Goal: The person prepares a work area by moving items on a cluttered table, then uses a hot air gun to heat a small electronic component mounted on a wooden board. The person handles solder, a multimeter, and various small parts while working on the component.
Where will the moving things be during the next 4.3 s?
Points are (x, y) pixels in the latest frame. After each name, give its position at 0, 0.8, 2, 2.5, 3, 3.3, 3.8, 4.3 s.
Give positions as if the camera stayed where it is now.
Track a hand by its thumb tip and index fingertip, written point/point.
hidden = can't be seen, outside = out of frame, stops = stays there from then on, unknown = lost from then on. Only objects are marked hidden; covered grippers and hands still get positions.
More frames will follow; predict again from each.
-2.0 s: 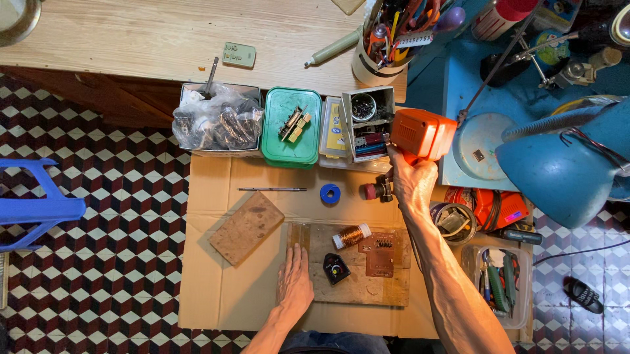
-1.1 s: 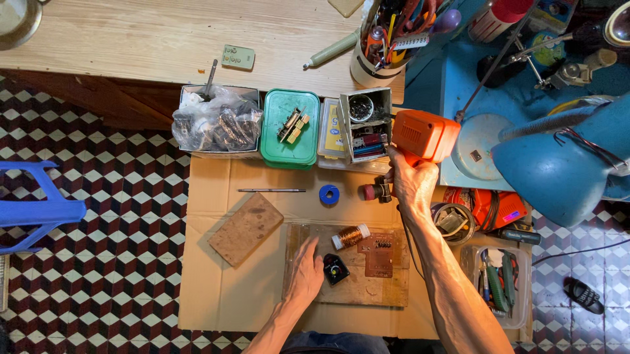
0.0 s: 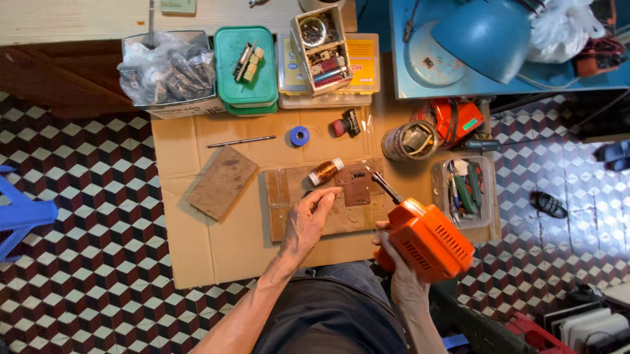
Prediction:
orange soldering gun: (427, 242) (450, 259) (501, 273) (524, 239) (499, 220) (495, 221) (500, 225) (506, 243)
copper wire spool: (326, 171) (326, 171) (326, 171) (320, 166) (201, 128) (202, 123) (216, 121) (216, 121)
left hand: (330, 198)/(337, 195) (303, 227)/(290, 205) (311, 148)/(310, 144) (323, 179)/(315, 157) (214, 125)/(207, 127) (208, 115)/(209, 126) (238, 138)/(226, 140) (297, 143)/(296, 138)
right hand: (385, 239)/(390, 224) (408, 260)/(416, 249) (458, 268)/(463, 260) (481, 237)/(474, 240) (464, 227)/(455, 235) (457, 229)/(449, 236) (459, 225)/(453, 228) (467, 238)/(474, 230)

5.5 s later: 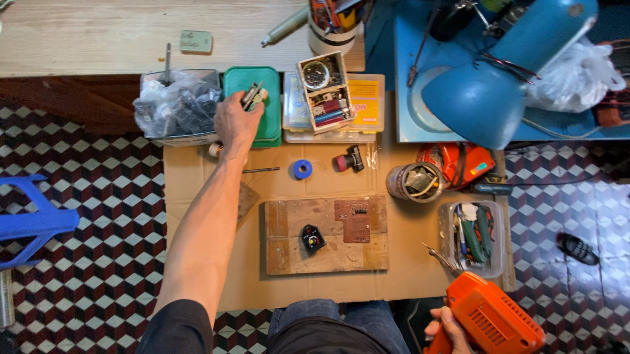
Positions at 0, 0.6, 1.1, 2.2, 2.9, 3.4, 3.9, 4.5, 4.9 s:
orange soldering gun: (490, 317) (530, 313) (530, 292) (477, 249) stops
small electronic assembly with cream connectors: (254, 96) (382, 198) (346, 217) (362, 256) (280, 289) (265, 248) (272, 230) (274, 203) (259, 240)
large taped wooden board: (326, 235) (326, 235) (326, 235) (326, 235) (326, 235) (332, 241) (330, 227) (335, 205) (332, 209)
brown circuit board: (354, 220) (354, 220) (354, 220) (354, 220) (354, 220) (354, 220) (354, 220) (354, 220) (346, 191)
left hand: (264, 105)/(246, 94) (385, 200)/(382, 187) (355, 227)/(337, 205) (372, 267)/(353, 241) (287, 296)/(271, 281) (268, 254)/(256, 244) (278, 235)/(264, 224) (278, 206)/(263, 195) (262, 246)/(250, 234)
right hand: (441, 303)/(440, 301) (486, 302)/(484, 296) (492, 296)/(497, 281) (470, 265)/(463, 272) (372, 273)/(375, 281) (385, 263)/(384, 263) (386, 247)/(385, 246) (387, 237)/(394, 230) (345, 212)/(361, 184)

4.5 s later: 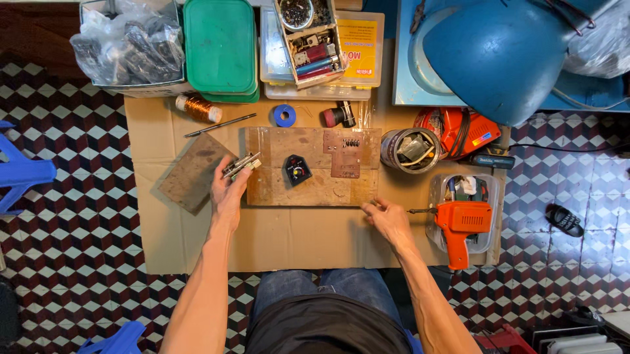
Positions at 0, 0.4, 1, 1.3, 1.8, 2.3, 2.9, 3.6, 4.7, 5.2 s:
small electronic assembly with cream connectors: (242, 165) (223, 208) (230, 197) (258, 189) (257, 192) (283, 190) (204, 238) (127, 299) (240, 222) (360, 178)
small wooden block: (196, 173) (196, 173) (196, 173) (196, 173) (196, 173) (196, 173) (196, 173) (186, 206) (358, 155) (365, 158)
brown circuit board: (344, 152) (325, 151) (276, 159) stops
round tin can of scraps: (411, 150) (411, 150) (411, 150) (410, 148) (407, 152) (342, 163) (325, 178) (325, 178) hidden hidden
left hand: (246, 169)/(230, 156) (225, 215)/(213, 201) (229, 204)/(217, 187) (258, 198)/(250, 178) (259, 202)/(251, 180) (285, 202)/(275, 173) (205, 244)/(192, 226) (127, 308)/(125, 294) (240, 231)/(234, 204) (370, 189)/(359, 155)
right hand: (366, 204)/(375, 196) (322, 176)/(341, 146) (365, 164)/(380, 144) (418, 158)/(436, 138) (395, 168)/(438, 128) (333, 192)/(358, 137) (249, 255)/(239, 224) (181, 237)/(178, 192) (353, 193)/(371, 139) (387, 212)/(415, 177)

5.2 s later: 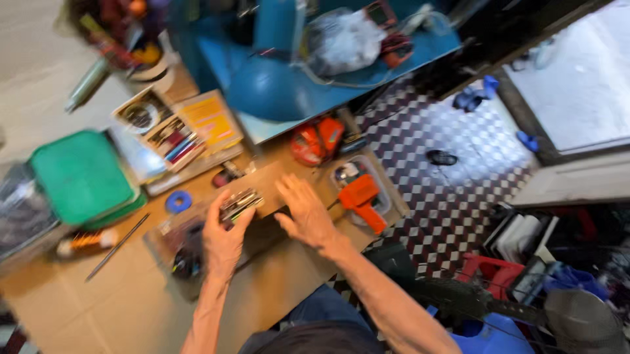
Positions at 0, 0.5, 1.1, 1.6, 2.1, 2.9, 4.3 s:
orange soldering gun: (359, 195) (362, 187) (358, 190) (410, 201) (334, 188) (323, 190) (321, 187)
small electronic assembly with cream connectors: (240, 206) (261, 192) (253, 196) (246, 196) (247, 189) stops
left hand: (251, 209)/(231, 190) (277, 198)/(249, 181) (264, 199)/(237, 181) (252, 203)/(237, 187) (249, 202)/(242, 184) stops
right hand: (281, 219)/(281, 182) (373, 210)/(387, 190) (362, 212)/(362, 212) (373, 220)/(367, 202) (308, 209)/(308, 212) (301, 213)/(307, 217) (296, 209)/(297, 206)

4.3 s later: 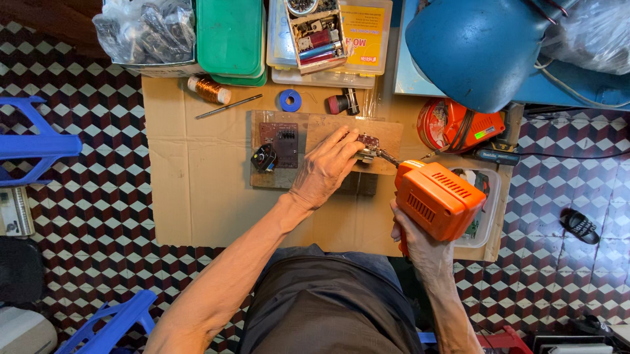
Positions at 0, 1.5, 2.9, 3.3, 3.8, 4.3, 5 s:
orange soldering gun: (437, 201) (446, 180) (446, 178) (448, 176) (447, 175) stops
left hand: (353, 160)/(359, 145) (361, 148)/(357, 138) (363, 149)/(358, 138) (363, 145)/(359, 135) (357, 150)/(356, 140) stops
right hand: (394, 206)/(396, 202) (406, 190)/(405, 187) stops

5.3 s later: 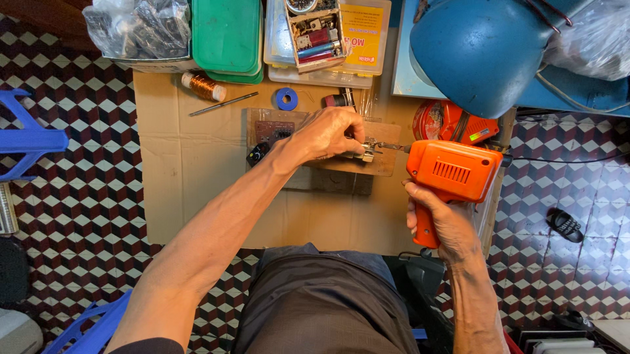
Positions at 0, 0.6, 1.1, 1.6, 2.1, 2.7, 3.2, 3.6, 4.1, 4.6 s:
orange soldering gun: (452, 171) (454, 169) (454, 170) (455, 170) (454, 172) (453, 173) (454, 183) stops
left hand: (360, 152)/(356, 140) (362, 146)/(359, 137) (362, 144)/(363, 138) (352, 141)/(350, 141) (360, 152)/(358, 140) stops

